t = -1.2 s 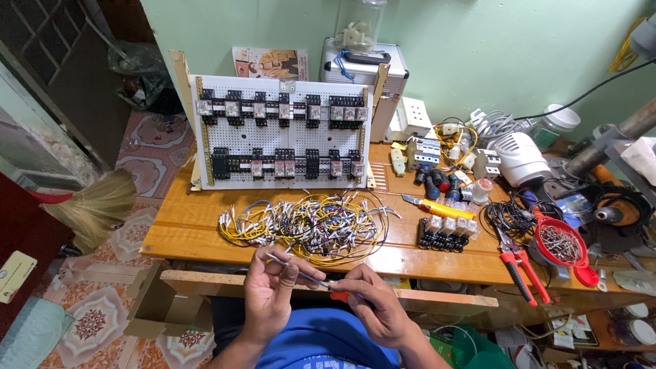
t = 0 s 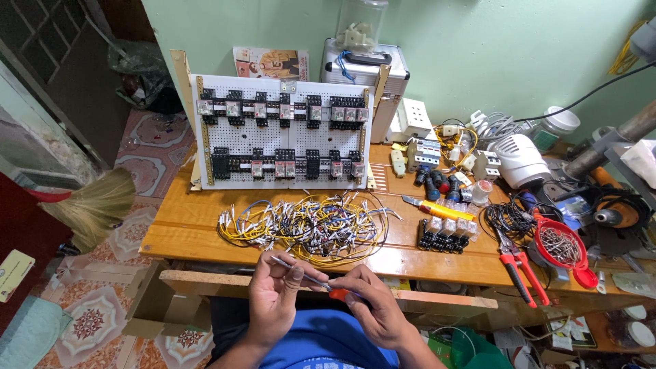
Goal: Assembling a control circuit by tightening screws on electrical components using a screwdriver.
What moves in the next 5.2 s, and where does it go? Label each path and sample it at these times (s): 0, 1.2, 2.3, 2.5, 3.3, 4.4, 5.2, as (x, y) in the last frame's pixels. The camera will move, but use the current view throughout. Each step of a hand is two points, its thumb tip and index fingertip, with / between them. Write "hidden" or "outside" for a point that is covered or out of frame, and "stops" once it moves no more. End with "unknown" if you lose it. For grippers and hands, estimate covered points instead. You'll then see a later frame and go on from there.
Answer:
orange and blue screwdriver: (337, 293) (336, 294) (337, 293) (337, 293) (337, 294) (340, 296) (326, 302)
left hand: (298, 269)/(293, 265) (294, 264)/(290, 263) (305, 272)/(301, 271) (312, 275)/(305, 274) (314, 277)/(308, 277) (324, 286)/(314, 287) (322, 286)/(316, 286)
right hand: (348, 295)/(330, 283) (349, 295)/(330, 284) (338, 304)/(334, 280) (337, 305)/(333, 282) (337, 305)/(333, 283) (337, 306)/(335, 282) (318, 318)/(317, 285)

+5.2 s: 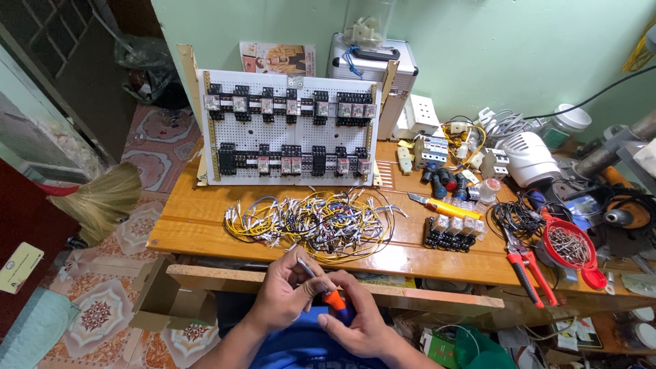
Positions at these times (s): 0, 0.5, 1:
orange and blue screwdriver: (331, 297) (347, 268) (399, 244)
left hand: (327, 282)/(321, 282) (327, 248)/(320, 248) (358, 210)/(363, 209)
right hand: (323, 313)/(323, 280) (367, 304)/(375, 280) (412, 265)/(418, 245)

